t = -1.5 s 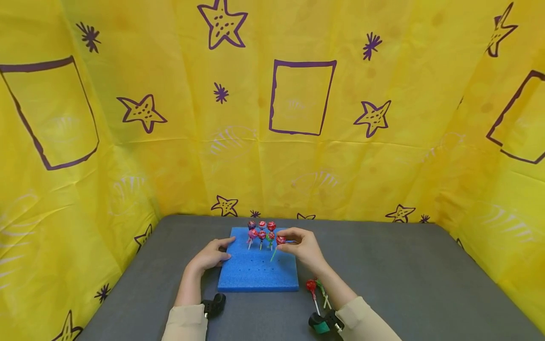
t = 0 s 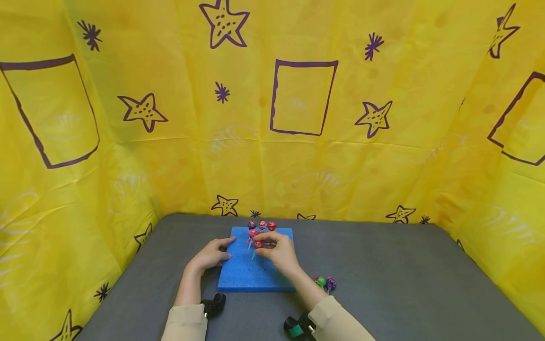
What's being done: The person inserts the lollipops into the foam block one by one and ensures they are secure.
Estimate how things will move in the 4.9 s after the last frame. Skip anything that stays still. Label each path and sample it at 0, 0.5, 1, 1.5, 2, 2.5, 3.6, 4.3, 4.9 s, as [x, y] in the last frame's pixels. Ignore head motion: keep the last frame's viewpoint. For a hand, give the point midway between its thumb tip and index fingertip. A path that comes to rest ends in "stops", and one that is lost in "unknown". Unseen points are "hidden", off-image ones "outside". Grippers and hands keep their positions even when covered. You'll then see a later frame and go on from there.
right hand: [251, 247] [248, 250] [248, 250] [251, 247] [260, 244] [276, 239] [317, 254] [327, 272] [329, 281]

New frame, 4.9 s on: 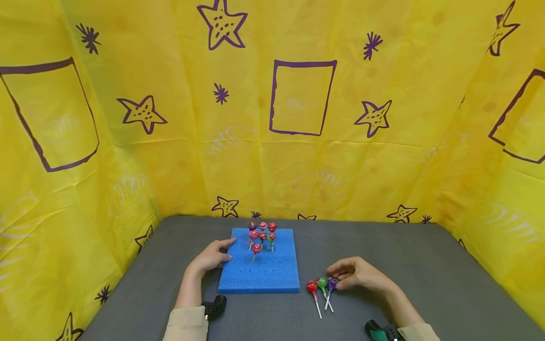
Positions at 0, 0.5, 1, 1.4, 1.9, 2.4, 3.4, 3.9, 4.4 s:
purple lollipop: [332, 284] [332, 284] [331, 285] [331, 285] [333, 279] [332, 271] [312, 248] [299, 242] [288, 239]
right hand: [330, 282] [330, 286] [329, 288] [329, 287] [333, 281] [330, 273] [308, 249] [294, 244] [282, 241]

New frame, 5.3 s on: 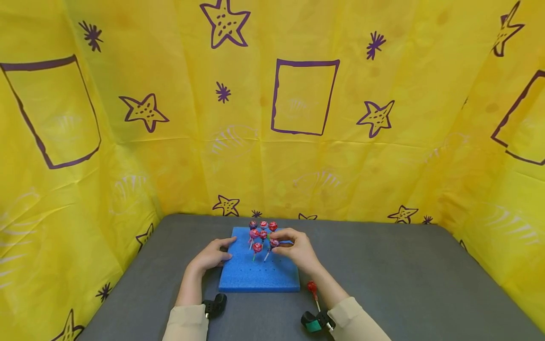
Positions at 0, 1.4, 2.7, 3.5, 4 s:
right hand: [267, 245] [262, 250] [268, 247] [293, 245] [307, 256]

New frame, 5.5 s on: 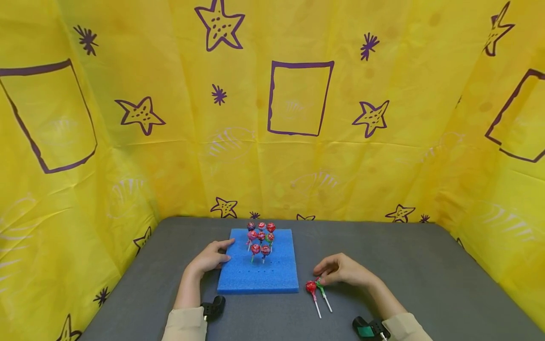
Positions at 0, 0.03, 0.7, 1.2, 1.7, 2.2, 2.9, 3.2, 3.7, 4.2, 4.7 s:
green lollipop: [320, 284] [320, 284] [320, 283] [319, 281] [319, 273] [318, 263] [307, 255] [302, 253] [292, 251] [284, 248] [278, 246]
right hand: [315, 281] [315, 281] [316, 285] [315, 283] [316, 276] [313, 265] [302, 257] [298, 255] [287, 252] [279, 250] [273, 247]

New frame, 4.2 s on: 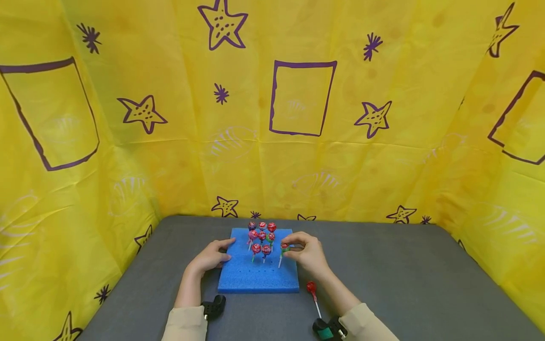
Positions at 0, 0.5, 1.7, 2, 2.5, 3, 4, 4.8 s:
green lollipop: [285, 248] [278, 246] [274, 247] stops
right hand: [280, 250] [274, 247] [269, 250] [268, 251] [269, 251] [275, 244] [301, 255] [307, 276]

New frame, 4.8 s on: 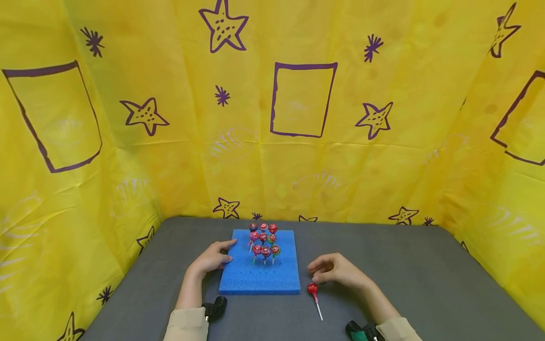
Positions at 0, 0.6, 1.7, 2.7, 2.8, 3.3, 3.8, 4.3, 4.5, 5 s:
red lollipop: [313, 289] [312, 288] [313, 286] [311, 269] [310, 267] [301, 259] [297, 250] [292, 245] [289, 244] [286, 246]
right hand: [309, 278] [308, 287] [308, 291] [306, 271] [304, 269] [295, 261] [292, 252] [287, 246] [283, 246] [280, 247]

